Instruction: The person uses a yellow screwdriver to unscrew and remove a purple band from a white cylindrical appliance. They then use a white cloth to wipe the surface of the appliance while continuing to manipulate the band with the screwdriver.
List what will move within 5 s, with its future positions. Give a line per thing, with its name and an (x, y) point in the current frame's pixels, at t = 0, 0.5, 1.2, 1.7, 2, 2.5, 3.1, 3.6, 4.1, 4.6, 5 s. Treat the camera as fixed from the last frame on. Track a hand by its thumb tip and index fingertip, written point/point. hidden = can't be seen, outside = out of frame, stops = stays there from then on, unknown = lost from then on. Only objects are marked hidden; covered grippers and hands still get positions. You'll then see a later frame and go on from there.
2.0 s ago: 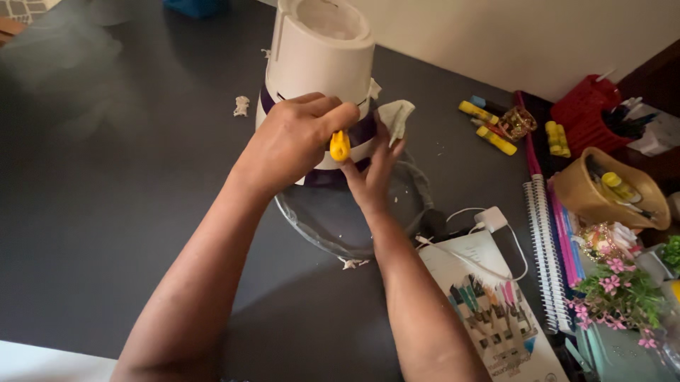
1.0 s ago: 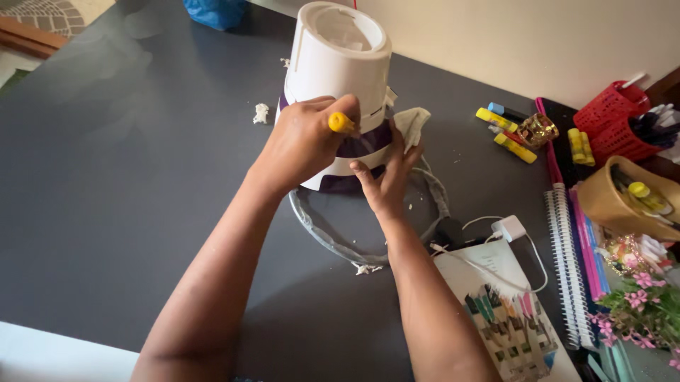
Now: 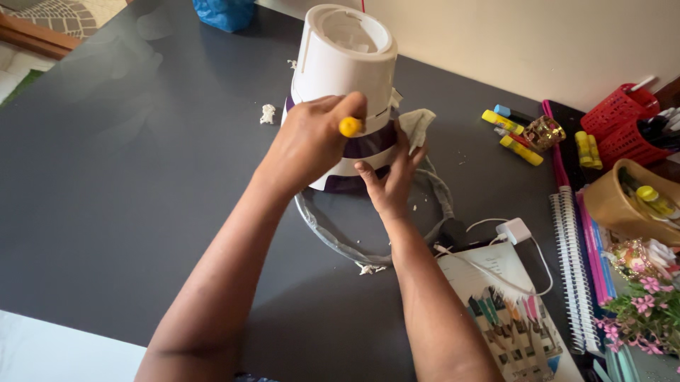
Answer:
yellow screwdriver: (351, 126) (353, 110) (335, 118) (336, 127) (343, 169) (296, 105) (354, 102) (336, 147) (321, 138) (338, 158) (323, 150)
left hand: (346, 124)/(354, 115) (333, 118)/(352, 99) (329, 121)/(343, 108) (339, 127)/(348, 118) (347, 144)/(356, 132) (315, 114)/(314, 110) (343, 123)/(342, 109) (342, 139)/(348, 128) (339, 125)/(347, 115) (352, 148)/(354, 134) (342, 142)/(345, 131)

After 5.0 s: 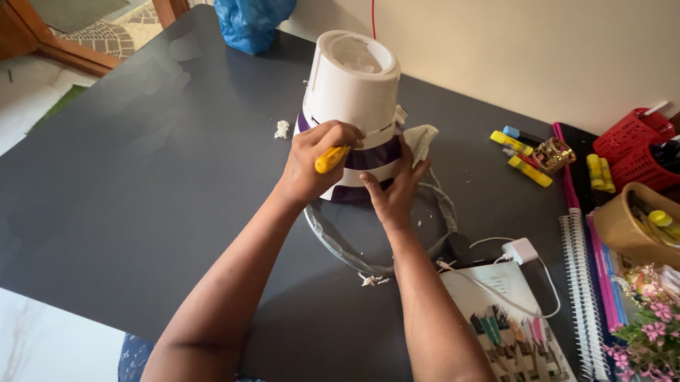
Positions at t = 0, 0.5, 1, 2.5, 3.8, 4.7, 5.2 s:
yellow screwdriver: (331, 158) (351, 181) (346, 181) (345, 158) (326, 161) (326, 145) (343, 110)
left hand: (349, 152)/(351, 141) (362, 167)/(358, 155) (356, 165)/(357, 153) (351, 156)/(355, 140) (350, 145)/(351, 142) (347, 143)/(350, 136) (350, 131)/(332, 124)

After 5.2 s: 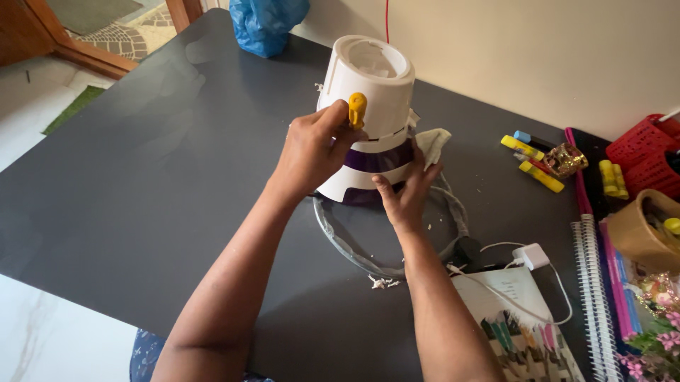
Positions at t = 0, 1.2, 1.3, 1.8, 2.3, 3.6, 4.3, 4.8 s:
yellow screwdriver: (357, 110) (359, 102) (330, 87) (359, 102) (331, 88) (421, 147) (315, 118) (371, 106)
left hand: (363, 132)/(346, 124) (360, 123)/(351, 120) (341, 111)/(333, 103) (364, 126)/(348, 123) (347, 115)/(342, 103) (385, 151)/(391, 138) (346, 122)/(346, 120) (368, 128)/(358, 124)

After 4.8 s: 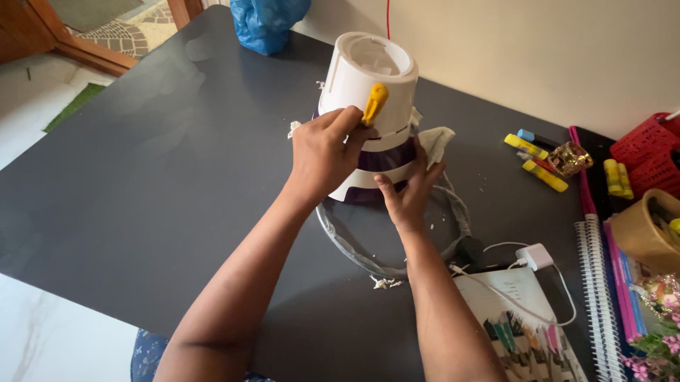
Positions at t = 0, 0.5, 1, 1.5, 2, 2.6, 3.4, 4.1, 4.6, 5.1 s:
yellow screwdriver: (374, 105) (345, 91) (363, 119) (346, 157) (344, 123) (336, 147) (353, 102) (364, 106) (355, 119) (349, 114)
left hand: (370, 127)/(360, 123) (363, 125)/(350, 123) (371, 134)/(368, 130) (371, 145)/(366, 145) (371, 135)/(366, 134) (364, 145)/(365, 140) (366, 128)/(358, 120) (365, 126)/(367, 118) (377, 133)/(368, 128) (376, 132)/(366, 126)

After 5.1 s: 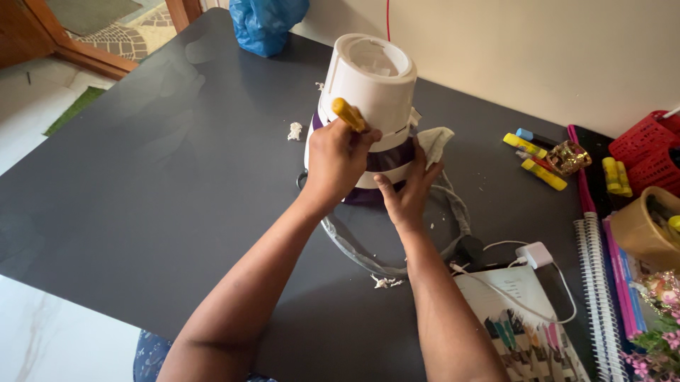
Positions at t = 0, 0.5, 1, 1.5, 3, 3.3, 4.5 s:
yellow screwdriver: (350, 115) (356, 116) (361, 117) (454, 153) (451, 165) (466, 152) (452, 133)
white cloth: (435, 142) (435, 144) (436, 143) (420, 138) (298, 148) (309, 153) (334, 154)
left hand: (376, 132)/(367, 126) (377, 129)/(367, 122) (382, 140)/(376, 130) (417, 179)/(409, 165) (307, 156)/(297, 144) (329, 163)/(309, 143) (363, 181)/(358, 144)
right hand: (375, 177)/(418, 140) (375, 178)/(418, 141) (379, 176)/(419, 142) (435, 161)/(413, 164) (428, 146)/(427, 150) (437, 137)/(447, 138) (424, 122)/(427, 127)

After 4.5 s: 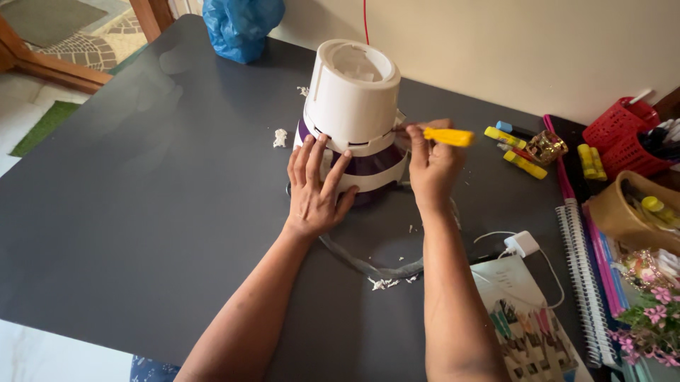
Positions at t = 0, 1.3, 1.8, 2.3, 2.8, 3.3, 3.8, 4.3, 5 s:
yellow screwdriver: (440, 135) (423, 141) (449, 140) (440, 136) (444, 132) (395, 160) (441, 122) (431, 122) (454, 173)
white cloth: (325, 163) (325, 163) (333, 165) (332, 163) (334, 163) (334, 162) (320, 165) (303, 159) (293, 152)
left hand: (355, 188)/(349, 152) (355, 188)/(349, 151) (351, 189)/(355, 158) (352, 189)/(354, 158) (351, 189)/(356, 157) (351, 188)/(355, 156) (330, 177)/(315, 142) (355, 194)/(310, 136) (318, 191)/(301, 130)
right hand: (412, 127)/(415, 131) (397, 131)/(397, 133) (423, 129)/(421, 131) (414, 127)/(413, 131) (417, 126)/(416, 130) (390, 140)/(393, 139) (425, 111)/(418, 108) (415, 115)/(403, 111) (436, 156)/(428, 147)

